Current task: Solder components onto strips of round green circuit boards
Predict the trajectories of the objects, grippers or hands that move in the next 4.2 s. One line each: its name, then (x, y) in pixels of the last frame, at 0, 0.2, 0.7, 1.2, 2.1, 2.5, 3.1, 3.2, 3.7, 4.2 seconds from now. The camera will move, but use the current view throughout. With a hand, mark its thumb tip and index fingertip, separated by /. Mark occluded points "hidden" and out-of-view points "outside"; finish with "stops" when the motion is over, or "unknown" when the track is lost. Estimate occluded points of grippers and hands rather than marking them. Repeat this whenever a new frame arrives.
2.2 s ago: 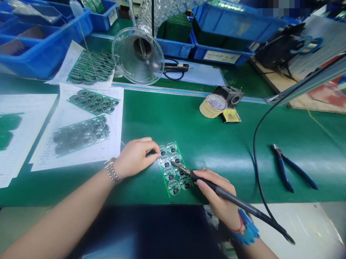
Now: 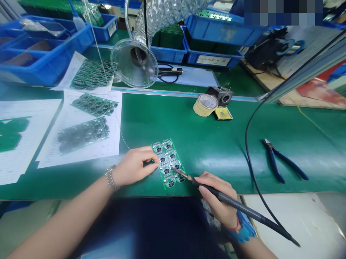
black soldering iron: (230, 201) (229, 200) (228, 199) (229, 200) (245, 213) (241, 211) (240, 210) (240, 210) (241, 211) (243, 210)
thin solder wire: (123, 140) (123, 141) (125, 140) (125, 139) (120, 132) (120, 133) (125, 135) (125, 135) (126, 135) (128, 135)
left hand: (157, 164)/(156, 167) (157, 163)/(157, 166) (158, 163)/(158, 166) (159, 165)/(159, 169) (160, 174)/(161, 177) (163, 180)/(163, 183) (164, 178)/(165, 182) (164, 178)/(165, 182) (166, 181)/(166, 185) (169, 180)/(168, 183)
right hand: (202, 187)/(195, 182) (200, 186)/(193, 181) (199, 185)/(192, 180) (201, 187)/(194, 183) (217, 204)/(210, 199) (211, 199)/(203, 196) (209, 198)/(201, 194) (208, 199)/(201, 194) (211, 200)/(203, 197) (213, 201)/(206, 198)

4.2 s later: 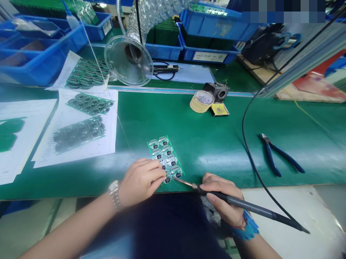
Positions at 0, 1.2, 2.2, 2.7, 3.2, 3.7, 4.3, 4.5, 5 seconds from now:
black soldering iron: (237, 202) (218, 141) (214, 143) (214, 143) (214, 144) (224, 151) (230, 168) (229, 168) (225, 167)
thin solder wire: (123, 132) (131, 115) (130, 121) (131, 122) (132, 120) (124, 133) (128, 126) stops
strip of round green circuit boards: (166, 160) (166, 166) stops
left hand: (165, 176)/(164, 179) (161, 139)/(160, 142) (160, 143)/(161, 146) (161, 144)/(162, 148) (164, 146)/(164, 148) (161, 163)/(162, 166) (162, 157)/(164, 162) (162, 151)/(163, 154) (162, 153)/(163, 156)
right hand: (209, 195)/(201, 192) (203, 142)/(200, 137) (198, 146)/(195, 143) (200, 147)/(196, 143) (199, 147)/(195, 144) (210, 152)/(207, 148) (211, 166)/(207, 160) (208, 165)/(204, 159) (204, 164)/(201, 159)

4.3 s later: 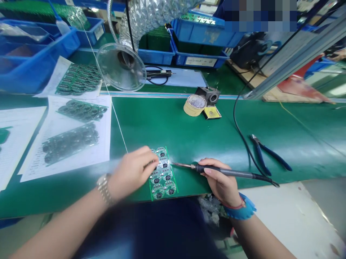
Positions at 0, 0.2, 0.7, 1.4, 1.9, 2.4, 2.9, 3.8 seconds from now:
black soldering iron: (223, 171) (222, 171) (218, 170) (218, 171) (218, 172) (227, 182) stops
thin solder wire: (121, 134) (124, 131) (124, 131) (126, 133) (128, 132) (118, 147) (121, 142) (124, 144)
left hand: (157, 164)/(159, 168) (157, 157)/(158, 160) (157, 159)/(158, 162) (158, 161)/(160, 164) (160, 161)/(161, 165) (156, 169)/(156, 171) (160, 170)/(160, 172) (163, 174)/(162, 176)
right hand: (205, 169)/(202, 164) (202, 169)/(199, 163) (198, 168)/(195, 163) (200, 169)/(196, 165) (199, 170)/(196, 165) (208, 180)/(203, 175) (204, 179)/(200, 177) (205, 182)/(200, 179)

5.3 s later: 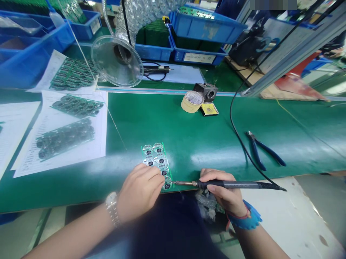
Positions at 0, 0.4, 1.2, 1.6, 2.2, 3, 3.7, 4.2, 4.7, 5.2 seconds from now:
black soldering iron: (226, 185) (226, 185) (227, 182) (233, 121) (217, 120) (217, 120) (213, 124) (216, 141) (196, 198) (210, 202)
thin solder wire: (118, 132) (119, 134) (117, 135) (106, 134) (106, 134) (106, 134) (106, 134) (106, 134) (104, 131) (107, 166)
strip of round green circuit boards: (158, 168) (158, 168) (158, 168) (158, 169) (139, 162) (79, 105) stops
strip of round green circuit boards: (65, 139) (65, 139) (65, 139) (65, 139) (65, 139) (65, 139) (74, 138) (148, 158) (154, 157) (154, 157)
left hand: (162, 181)/(163, 185) (163, 183)/(163, 188) (141, 158)/(145, 149) (152, 196)/(156, 187) (116, 171)/(120, 166) (63, 102)/(66, 104) (73, 154)/(68, 136) (132, 147)/(133, 141) (160, 195)/(161, 199) (101, 151)/(112, 150)
right hand: (208, 186)/(202, 183) (206, 188)/(200, 185) (215, 183)/(209, 178) (217, 114)/(214, 109) (204, 112)/(204, 105) (204, 112)/(204, 106) (199, 114)/(199, 108) (199, 132)/(198, 123) (174, 193)/(175, 185) (191, 192)/(190, 186)

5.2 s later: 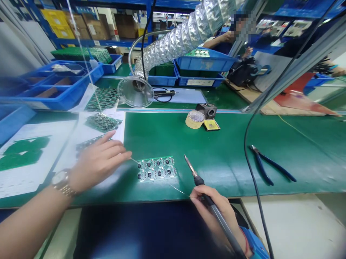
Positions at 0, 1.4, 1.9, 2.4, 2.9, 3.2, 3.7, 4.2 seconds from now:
black soldering iron: (212, 206) (226, 196) (229, 197) (226, 195) (226, 196) (229, 194) (224, 196) (227, 195)
thin solder wire: (136, 162) (136, 149) (138, 142) (138, 143) (138, 144) (137, 145) (136, 144) (135, 147)
left hand: (124, 157)/(131, 157) (160, 167)/(162, 170) (165, 166)/(165, 169) (165, 166)/(166, 169) (167, 167)/(168, 170) (164, 166)/(165, 168) (166, 167)/(167, 171) (162, 165)/(163, 169)
right hand: (195, 199)/(194, 192) (209, 187)/(204, 177) (207, 188)/(200, 183) (204, 187)/(197, 182) (204, 189)/(198, 183) (207, 188)/(202, 183) (203, 189)/(196, 183) (206, 189)/(201, 184)

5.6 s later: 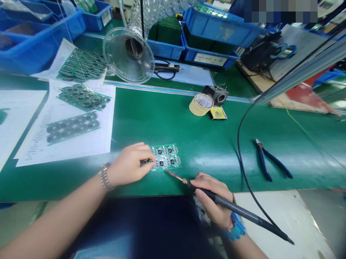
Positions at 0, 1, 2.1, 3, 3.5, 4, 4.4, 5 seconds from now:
black soldering iron: (223, 201) (225, 201) (223, 200) (219, 207) (206, 208) (204, 205) (204, 205) (201, 204)
thin solder wire: (116, 142) (115, 141) (116, 147) (65, 43) (78, 62) (80, 65) (74, 66) (80, 66)
left hand: (154, 162)/(153, 166) (156, 157)/(158, 161) (153, 155)/(152, 158) (138, 152)/(140, 152) (139, 160)/(141, 164) (143, 162)/(143, 165) (140, 162)/(140, 166) (144, 164)/(143, 167)
right hand: (198, 190)/(190, 185) (199, 190)/(193, 184) (197, 189)/(191, 183) (195, 196)/(187, 190) (183, 194)/(174, 189) (181, 193)/(173, 188) (182, 194)/(174, 188) (178, 191)/(170, 186)

